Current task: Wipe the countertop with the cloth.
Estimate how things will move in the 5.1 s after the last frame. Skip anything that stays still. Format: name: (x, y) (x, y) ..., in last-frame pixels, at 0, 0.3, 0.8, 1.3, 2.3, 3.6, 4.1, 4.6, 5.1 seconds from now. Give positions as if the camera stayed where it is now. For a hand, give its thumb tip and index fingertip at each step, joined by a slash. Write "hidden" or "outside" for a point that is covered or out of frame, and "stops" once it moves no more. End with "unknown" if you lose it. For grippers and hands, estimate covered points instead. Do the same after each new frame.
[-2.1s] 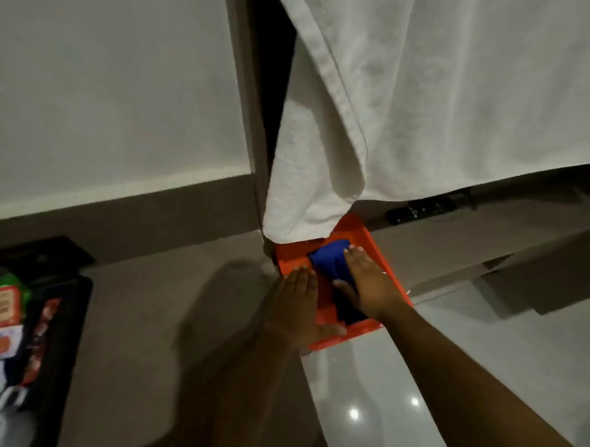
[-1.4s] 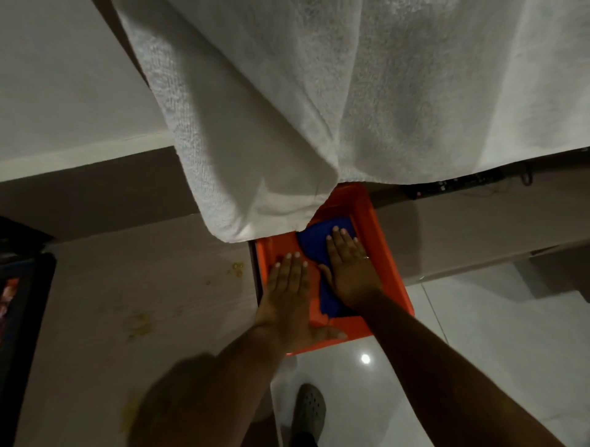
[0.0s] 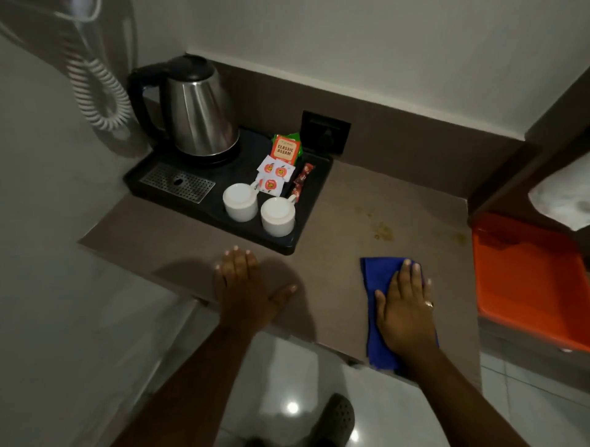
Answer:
blue cloth: (392, 309) (378, 325) (344, 303) (412, 300) (366, 286) (425, 224) (438, 232) (368, 266) (386, 208)
left hand: (294, 288)/(246, 256) (295, 287)/(246, 252) (294, 282)/(250, 251) (295, 282)/(249, 248) (297, 283)/(252, 250) (293, 271)/(243, 244) stops
right hand: (380, 289)/(400, 269) (356, 317)/(367, 282) (324, 285)/(343, 261) (396, 281)/(427, 272) (348, 269)/(375, 254) (411, 213)/(427, 201) (423, 220)/(435, 206) (354, 262)/(352, 235) (369, 198)/(389, 186)

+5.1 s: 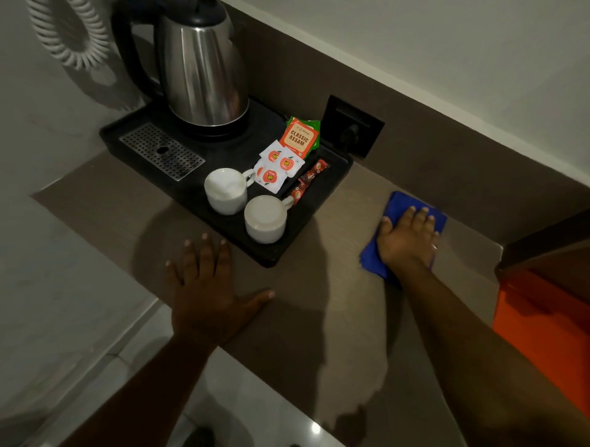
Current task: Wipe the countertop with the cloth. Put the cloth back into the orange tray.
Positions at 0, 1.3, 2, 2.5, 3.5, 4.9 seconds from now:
blue cloth: (404, 235) (441, 378) (383, 363) (298, 352) (426, 284) (352, 371)
left hand: (272, 288)/(222, 239) (267, 289)/(222, 246) (246, 270)/(204, 229) (243, 274)/(203, 232) (243, 272)/(202, 233) (270, 345)/(253, 290)
right hand: (387, 218)/(415, 210) (423, 356)/(444, 325) (367, 344)/(395, 314) (276, 325)/(316, 302) (407, 267)/(428, 246) (388, 342)/(384, 324)

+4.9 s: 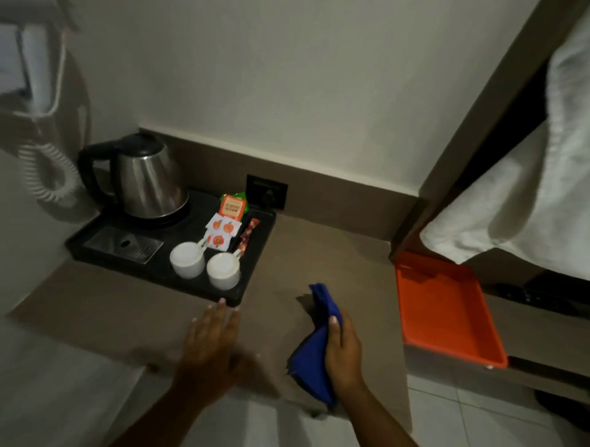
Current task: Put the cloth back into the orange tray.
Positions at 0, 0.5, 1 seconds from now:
blue cloth: (317, 346) (487, 320) (444, 305)
left hand: (257, 349)/(232, 321) (440, 321)/(420, 281) (451, 326)/(417, 281)
right hand: (332, 315)/(328, 307) (494, 296)/(489, 288) (437, 299)/(448, 288)

